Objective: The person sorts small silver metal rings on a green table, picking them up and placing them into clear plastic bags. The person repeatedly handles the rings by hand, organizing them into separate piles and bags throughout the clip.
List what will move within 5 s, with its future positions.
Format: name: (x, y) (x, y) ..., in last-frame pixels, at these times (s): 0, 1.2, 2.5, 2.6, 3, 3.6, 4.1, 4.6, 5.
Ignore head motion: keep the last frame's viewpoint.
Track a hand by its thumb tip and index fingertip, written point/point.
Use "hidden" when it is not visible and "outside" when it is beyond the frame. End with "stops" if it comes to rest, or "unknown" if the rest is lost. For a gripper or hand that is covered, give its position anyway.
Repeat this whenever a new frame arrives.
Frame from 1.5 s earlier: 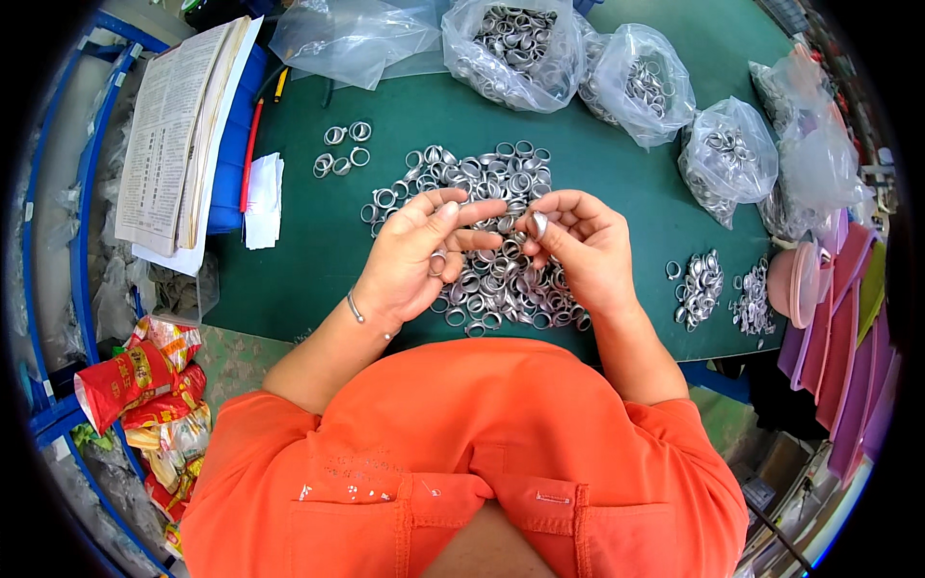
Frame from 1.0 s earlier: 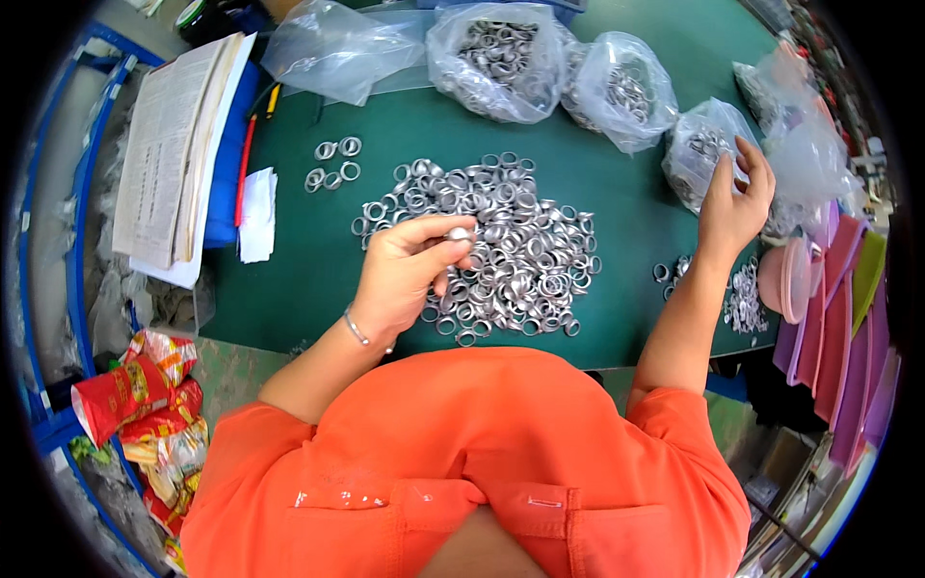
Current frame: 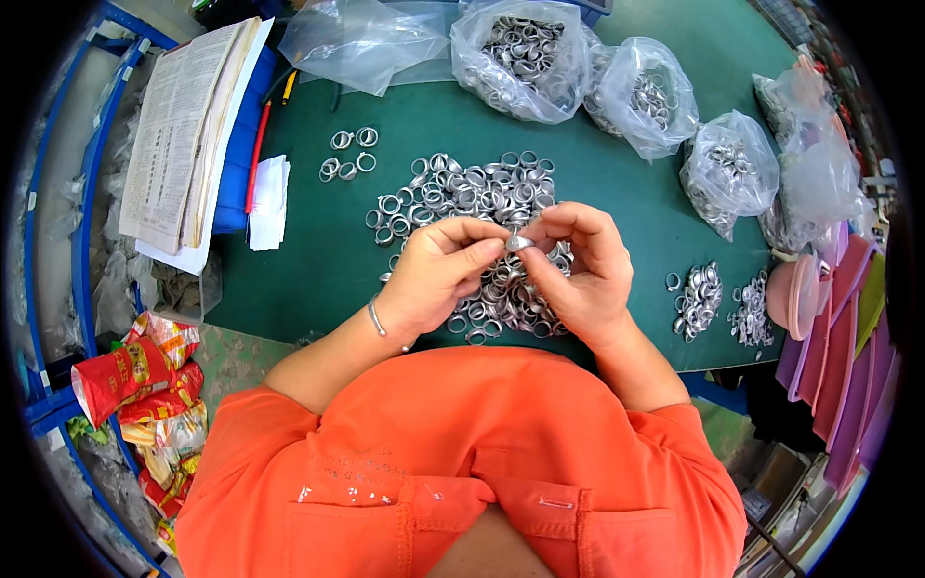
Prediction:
small bunch of silver rings: (348, 153) (348, 153) hidden hidden (352, 144) (451, 187) (464, 206) (467, 231) (489, 229)
silver ring: (516, 243) (511, 222) (680, 185) hidden hidden hidden hidden hidden hidden
silver ring: hidden hidden hidden hidden hidden (470, 223) (501, 239) (578, 210) hidden
left hand: (492, 244)/(504, 237) (459, 225)/(471, 182) (389, 149)/(370, 161) (390, 149)/(369, 160) (381, 123)/(363, 151) (434, 141)/(466, 124) (446, 161)/(487, 159) (474, 196)/(482, 190) (483, 197)/(516, 193)
right hand: (525, 248)/(545, 214) (519, 228)/(511, 211) (689, 185)/(692, 174) (757, 181)/(761, 165) (648, 186)/(644, 174) (479, 238)/(487, 217) (506, 239)/(509, 225) (596, 203)/(598, 195) (709, 175)/(708, 153)

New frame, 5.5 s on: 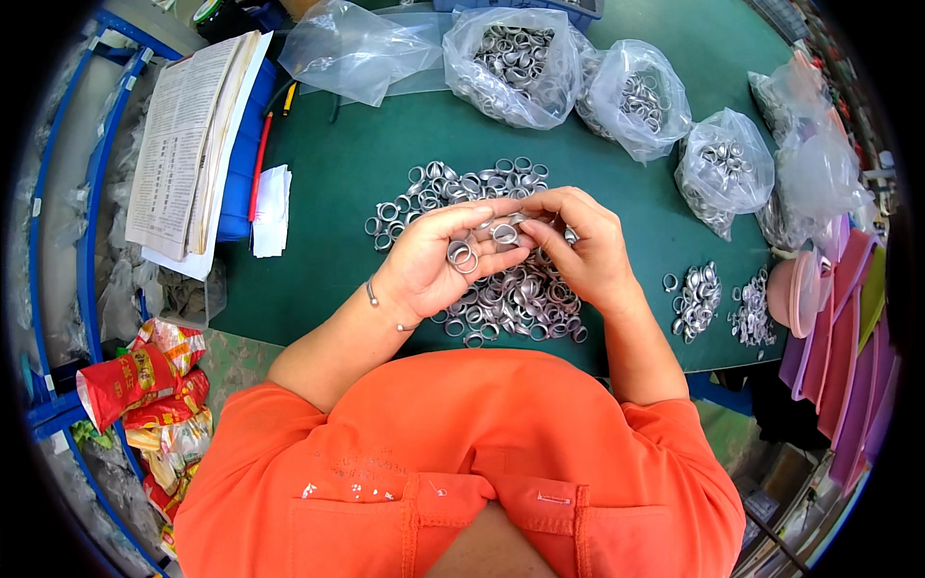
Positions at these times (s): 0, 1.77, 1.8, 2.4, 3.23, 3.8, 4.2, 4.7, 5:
small bunch of silver rings: (477, 244) (474, 238) (474, 238) (473, 239) (473, 228) (471, 236) (463, 232) (462, 230) (472, 241)
silver ring: (504, 231) (516, 237) (519, 235) (611, 209) hidden hidden hidden hidden hidden
silver ring: hidden hidden hidden hidden (501, 231) (529, 235) (748, 164) hidden hidden
silver ring: hidden hidden hidden hidden hidden (495, 244) (487, 240) (503, 231) (525, 238)
left hand: (483, 204)/(521, 204) (494, 235)/(504, 207) (493, 234)/(503, 208) (490, 233)/(494, 211) (498, 230)/(492, 212) (505, 240)/(494, 230) (497, 233)/(489, 226) (494, 237)/(496, 219) (485, 233)/(496, 205)
right hand: (530, 229)/(531, 207) (530, 231)/(526, 218) (530, 230)/(526, 218) (623, 204)/(632, 199) (513, 243)/(521, 220) (541, 236)/(551, 219) (744, 168)/(748, 155) (512, 244)/(513, 225) (536, 238)/(536, 226)

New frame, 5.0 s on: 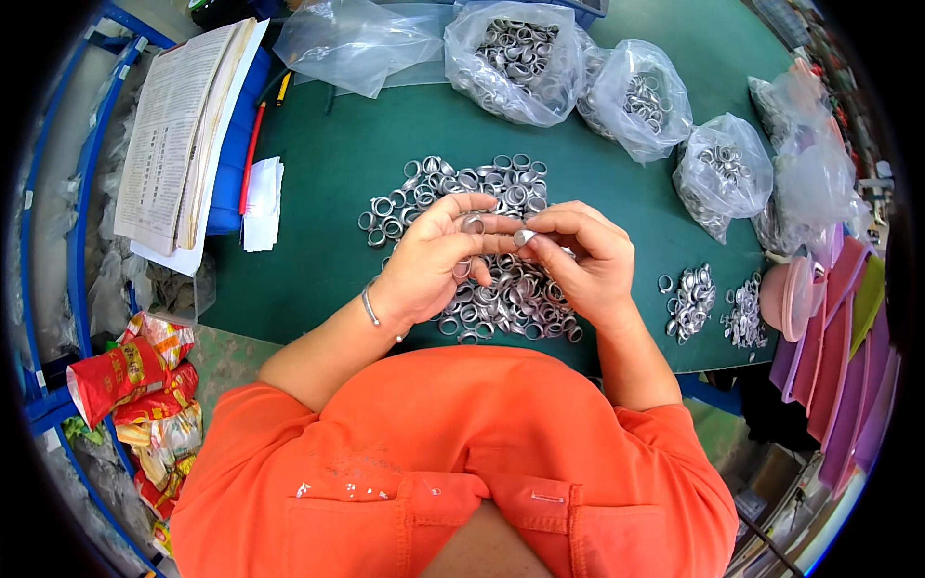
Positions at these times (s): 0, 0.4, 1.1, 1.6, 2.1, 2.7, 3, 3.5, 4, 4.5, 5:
small bunch of silver rings: (468, 238) (467, 243) (455, 258) (471, 240) hidden hidden hidden hidden hidden hidden hidden
silver ring: hidden (493, 238) (532, 231) hidden hidden hidden hidden hidden hidden hidden hidden
silver ring: hidden hidden hidden (472, 253) (495, 245) hidden hidden hidden hidden hidden hidden
silver ring: hidden hidden hidden (469, 228) (476, 235) (484, 243) (490, 241) (518, 245) (746, 172) hidden hidden
left hand: (483, 231)/(494, 202) (500, 247)/(507, 224) (477, 240)/(485, 203) (487, 235)/(496, 203) (500, 251)/(506, 197) (491, 247)/(494, 185) (499, 248)/(495, 175) (494, 259)/(505, 234) (437, 213)/(444, 202) (465, 305)/(476, 188) (486, 281)/(503, 214)
right hand: (535, 237)/(535, 225) (759, 178)/(765, 166) (536, 233)/(526, 218) (764, 182)/(768, 163) (509, 243)/(497, 227) (758, 174)/(766, 167) (593, 212)/(584, 192) (523, 243)/(537, 228) (743, 181)/(751, 170) (523, 326)/(539, 236) (512, 299)/(524, 221)

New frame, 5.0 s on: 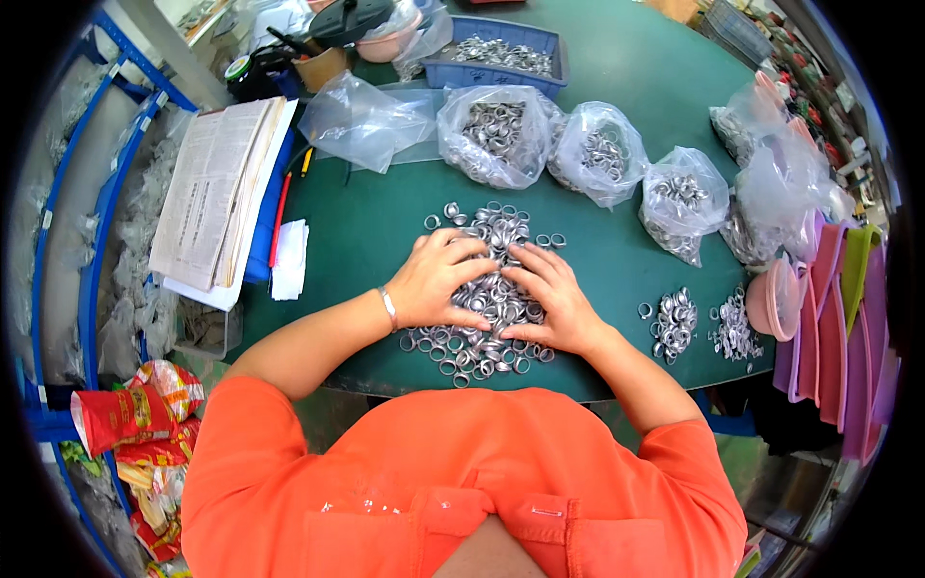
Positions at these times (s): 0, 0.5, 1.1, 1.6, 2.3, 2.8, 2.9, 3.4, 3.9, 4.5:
pile of silver rings: (484, 292) (494, 292) (493, 274) (486, 268) stops
large handful of silver rings: hidden hidden (439, 229) (427, 240) (441, 228) (445, 240) (446, 240) (468, 260) (478, 276) (478, 277)
silver ring: hidden hidden hidden hidden (524, 257) (537, 255) (538, 256) (553, 253) hidden hidden
left hand: (480, 322)/(489, 264) (467, 298)/(471, 263) (460, 233)/(453, 224) (416, 211)/(425, 208) (424, 204)/(435, 196) (428, 209)/(442, 204) (430, 210)/(444, 206) (455, 225)/(479, 216) (471, 236)/(496, 238) (475, 239)/(496, 243)
right hand: (504, 335)/(506, 267) (489, 353)/(489, 313) (474, 345)/(466, 325) (509, 226)/(509, 216) (532, 263)/(542, 256) (550, 256)/(547, 245) (550, 257)/(548, 246) (561, 249)/(560, 241) (560, 231)/(558, 211) (662, 188)/(658, 174)

